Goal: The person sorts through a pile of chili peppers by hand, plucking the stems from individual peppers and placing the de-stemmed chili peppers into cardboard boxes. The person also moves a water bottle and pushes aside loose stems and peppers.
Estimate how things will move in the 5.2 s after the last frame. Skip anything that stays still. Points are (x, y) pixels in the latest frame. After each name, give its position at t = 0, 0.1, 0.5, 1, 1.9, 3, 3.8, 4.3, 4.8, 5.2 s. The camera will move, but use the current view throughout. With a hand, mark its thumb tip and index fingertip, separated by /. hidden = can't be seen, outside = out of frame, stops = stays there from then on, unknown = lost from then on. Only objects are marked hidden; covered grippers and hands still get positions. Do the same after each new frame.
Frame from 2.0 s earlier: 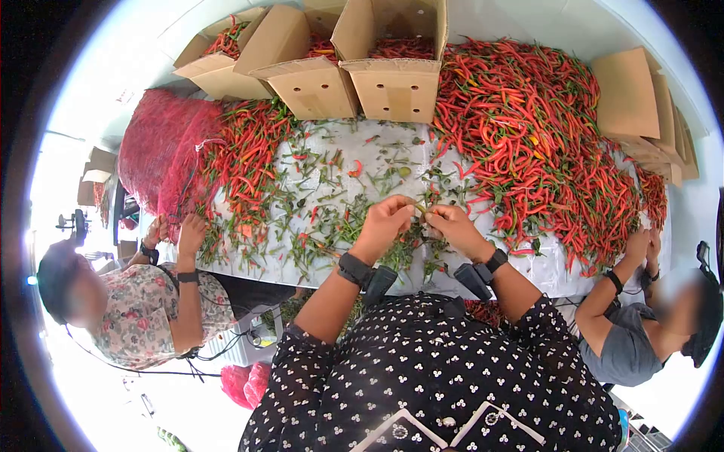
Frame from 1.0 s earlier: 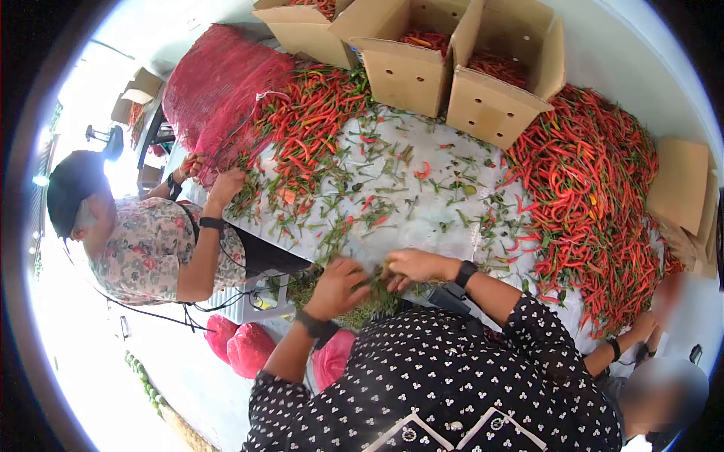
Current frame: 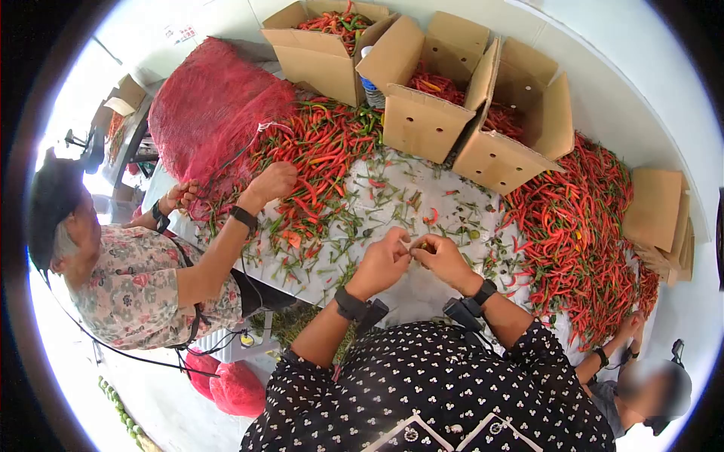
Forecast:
clear water bottle with blue label: (372, 84) (372, 84) (372, 84) (372, 84) (377, 78) (392, 141) stops
small chili pepper: (407, 245) (405, 245) (390, 174) hidden hidden hidden hidden hidden hidden hidden
left hand: (409, 256)/(405, 243) (404, 256)/(404, 240) (389, 157)/(387, 156) (409, 183)/(412, 177) (381, 90)/(370, 88) (372, 144)/(360, 122) (370, 104)/(374, 96) (446, 238)/(449, 226) (537, 309)/(565, 273) (561, 314)/(590, 289)
right hand: (414, 253)/(414, 251) (412, 251)/(410, 251) (413, 270)/(416, 273) (427, 209)/(418, 216) (453, 248)/(450, 248) (451, 259)/(450, 257) (458, 252)/(457, 250) (576, 292)/(587, 292) (591, 324)/(605, 330) (611, 321)/(618, 332)

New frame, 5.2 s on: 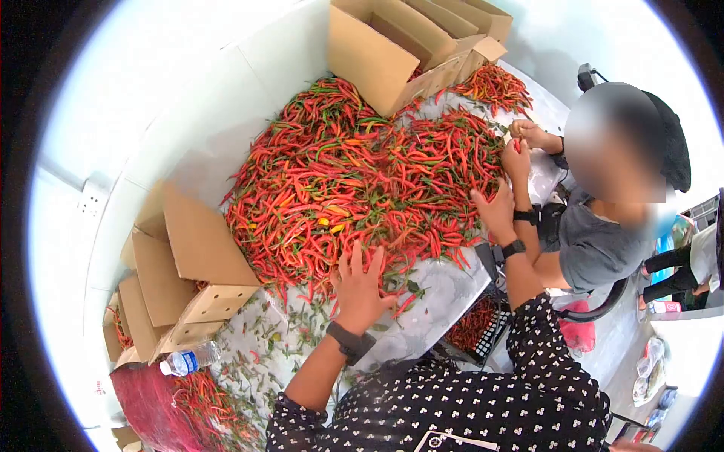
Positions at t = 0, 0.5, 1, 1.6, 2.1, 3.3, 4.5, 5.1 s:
bunch of red and green chili peppers: (450, 164) (449, 160) (436, 160) (341, 241) (273, 323) stops
red chili pepper: hidden hidden hidden hidden hidden hidden (341, 340) (342, 361)
left hand: (389, 298)/(377, 248) (433, 200)/(424, 142) (421, 176)/(412, 129) (310, 264)/(292, 221) (249, 372)/(230, 356) (308, 396)/(306, 395) (339, 353)/(336, 354) (320, 358)/(326, 361)
right hand: (473, 193)/(501, 180) (469, 146)/(490, 143) (432, 158)/(437, 140) (322, 232)/(323, 215) (268, 327)/(263, 305) (321, 377)/(317, 370) (344, 341)/(348, 343) (341, 359)/(352, 358)

